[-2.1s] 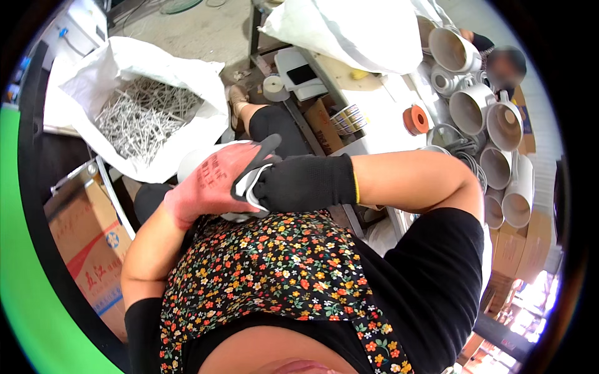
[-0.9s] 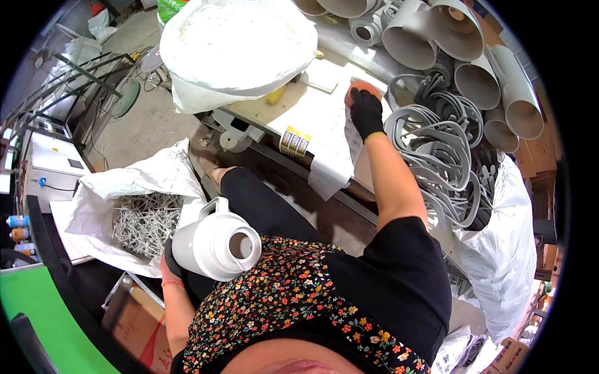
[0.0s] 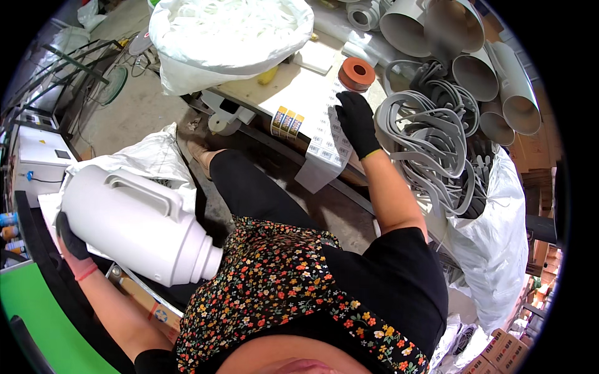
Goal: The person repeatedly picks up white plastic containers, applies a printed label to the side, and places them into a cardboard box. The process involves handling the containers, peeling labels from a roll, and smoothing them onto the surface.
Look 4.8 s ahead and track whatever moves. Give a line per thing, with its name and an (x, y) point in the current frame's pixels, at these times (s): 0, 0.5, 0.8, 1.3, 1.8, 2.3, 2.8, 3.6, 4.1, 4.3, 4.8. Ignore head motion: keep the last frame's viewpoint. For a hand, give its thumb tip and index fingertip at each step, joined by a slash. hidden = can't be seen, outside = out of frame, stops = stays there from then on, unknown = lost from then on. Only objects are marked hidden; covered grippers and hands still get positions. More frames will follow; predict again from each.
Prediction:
white plastic thermos shell: (140, 226) (163, 222) (150, 229) (164, 219) (160, 231) (151, 234) (147, 207) (168, 241) (166, 247) (169, 246) (158, 253)
gold and blue brand label: hidden hidden hidden hidden hidden hidden hidden hidden (283, 119) (285, 119) (170, 195)
white strip of small stickers: (329, 140) (334, 130) (333, 123) (335, 117) (331, 124) stops
left hand: (66, 213)/(73, 202) (91, 203)/(96, 195) (77, 221)/(84, 211) (88, 206)/(94, 195) (90, 231)/(93, 219) (83, 216)/(85, 206) (96, 233)/(90, 219) (98, 214)/(108, 202) (97, 232)/(106, 217) (98, 231)/(106, 216) (96, 228)/(93, 216)
right hand: (343, 106)/(342, 94) (351, 83)/(352, 69) (322, 131)/(325, 116) (320, 138)/(323, 129) (310, 132)/(312, 128) (124, 186)/(109, 155) (166, 173)/(158, 158) (248, 145)/(249, 132) (287, 112)/(289, 105) (288, 112)/(290, 108) (180, 191)/(175, 182)

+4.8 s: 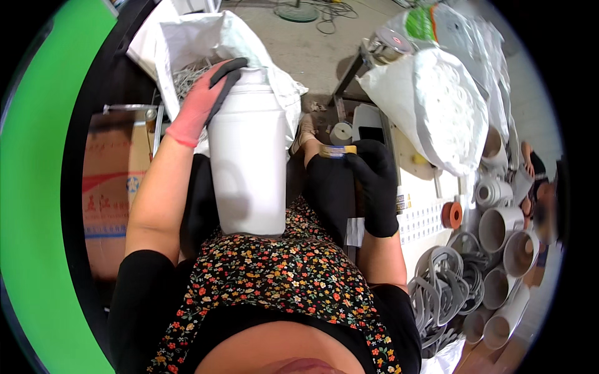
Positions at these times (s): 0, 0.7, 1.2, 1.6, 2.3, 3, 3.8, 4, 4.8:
white plastic thermos shell: (248, 159) (243, 167) (247, 164) (251, 165) (277, 133) (273, 158) (264, 183) (272, 197) (289, 184)
grey U-shaped carry handle: hidden hidden hidden hidden hidden (457, 245) (341, 61) (316, 80) (291, 67)
gold and blue brand label: (337, 150) (254, 144) (261, 143) (268, 145) hidden hidden hidden hidden hidden
left hand: (236, 74)/(242, 64) (229, 95)/(235, 68) (239, 141)/(254, 82) (242, 145)/(264, 85) (192, 52)/(204, 33) (233, 148)/(217, 99) (229, 231)/(205, 171) (251, 251)/(251, 190) (252, 139)/(261, 122)
right hand: (349, 159)/(351, 149) (274, 147)/(275, 142) (276, 146)/(277, 141) (272, 142)/(297, 110) (298, 173)/(313, 146) (432, 258)/(434, 252) (374, 95)/(361, 86) (328, 136)/(319, 122) (332, 128)/(319, 116)

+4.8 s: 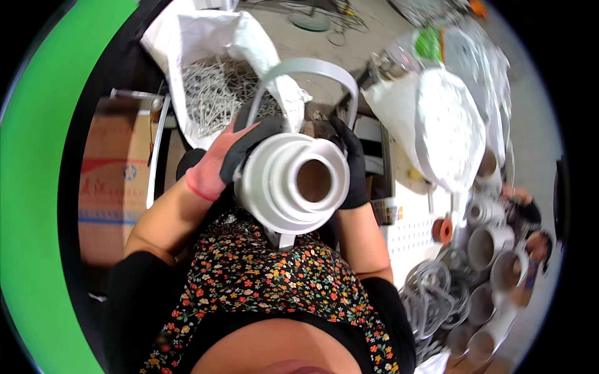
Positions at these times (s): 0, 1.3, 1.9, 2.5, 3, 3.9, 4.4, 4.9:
white plastic thermos shell: (292, 185) (228, 152) (462, 159) hidden hidden hidden hidden hidden
grey U-shaped carry handle: (307, 73) (197, 64) (427, 140) hidden hidden hidden hidden hidden
left hand: (263, 138)/(273, 122) (177, 131)/(185, 120) (268, 154)/(280, 154) (219, 171)/(232, 165) (224, 159)/(232, 150) (252, 196)/(251, 184) (248, 196)/(245, 183) (191, 222)/(184, 215)
right hand: (338, 136)/(327, 123) (337, 165)/(337, 149) (461, 227)/(464, 213) (349, 138)/(343, 136) (261, 198)/(261, 201) (259, 220)/(258, 217) (266, 210)/(263, 204) (304, 225)/(306, 221)

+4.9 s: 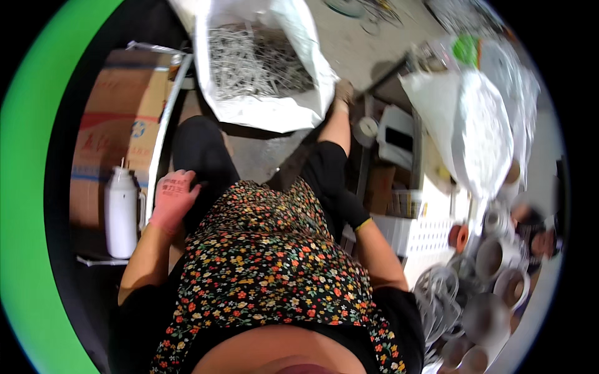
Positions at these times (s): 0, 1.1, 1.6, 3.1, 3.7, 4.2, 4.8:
white plastic thermos shell: (122, 213) (122, 213) (125, 210) (122, 174) (294, 132) (293, 180) (303, 37)
left hand: (198, 185)/(192, 176) (186, 235)/(188, 232) (115, 239)/(114, 241) (117, 187)/(109, 181) (166, 147)/(178, 120) (225, 183)/(234, 175) (232, 138)/(227, 110)
right hand: (322, 206)/(324, 203) (333, 210)/(337, 203) (352, 217)/(350, 219) (353, 196)/(351, 199) (372, 161)/(380, 144) (380, 196)/(378, 188) (325, 52)/(336, 42)

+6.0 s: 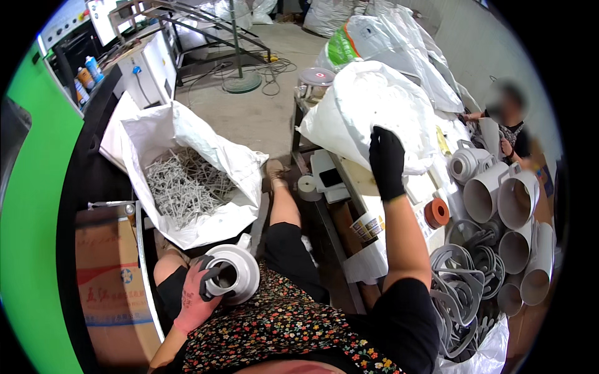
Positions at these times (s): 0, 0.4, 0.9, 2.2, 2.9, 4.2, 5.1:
white plastic thermos shell: (231, 272) (225, 280) (238, 271) (244, 267) (181, 237) (223, 193) (179, 237)
left hand: (221, 293)/(214, 270) (228, 305)/(207, 272) (240, 293)/(223, 257) (210, 221)/(213, 224) (131, 175)/(145, 173) (165, 202)/(170, 187) (128, 164)/(152, 161)
right hand: (370, 141)/(369, 133) (239, 258)/(236, 251) (252, 297)/(242, 287) (277, 300)/(269, 295) (387, 257)/(392, 256) (260, 182)/(241, 183) (380, 219)/(384, 216)

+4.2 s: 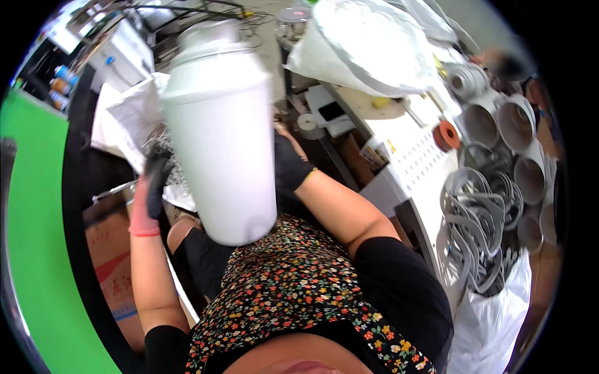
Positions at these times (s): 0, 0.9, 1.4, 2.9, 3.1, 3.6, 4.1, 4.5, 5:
white plastic thermos shell: (223, 140) (185, 197) (226, 196) (219, 211) (217, 197) (240, 179) (224, 188) (222, 211) (211, 238)
grey U-shaped carry handle: hidden hidden hidden hidden hidden hidden (470, 185) (322, 56) (198, 93)
gold and blue brand label: hidden (385, 152) (299, 150) (216, 186) (205, 200) hidden hidden hidden hidden
left hand: (164, 164)/(166, 148) (119, 137)/(143, 128) (174, 132)/(179, 127) (203, 197)/(184, 135) (168, 183)/(148, 131) (149, 159)/(134, 133) (178, 190)/(151, 154) (217, 249)/(169, 206) (162, 271)/(156, 233)
right hand: (260, 122)/(240, 126) (391, 148)/(395, 144) (315, 149)/(314, 144) (221, 189)/(222, 143) (251, 170)/(251, 152) (260, 227)/(253, 201) (454, 199)/(457, 194) (365, 90)/(354, 80) (235, 135)/(236, 138)

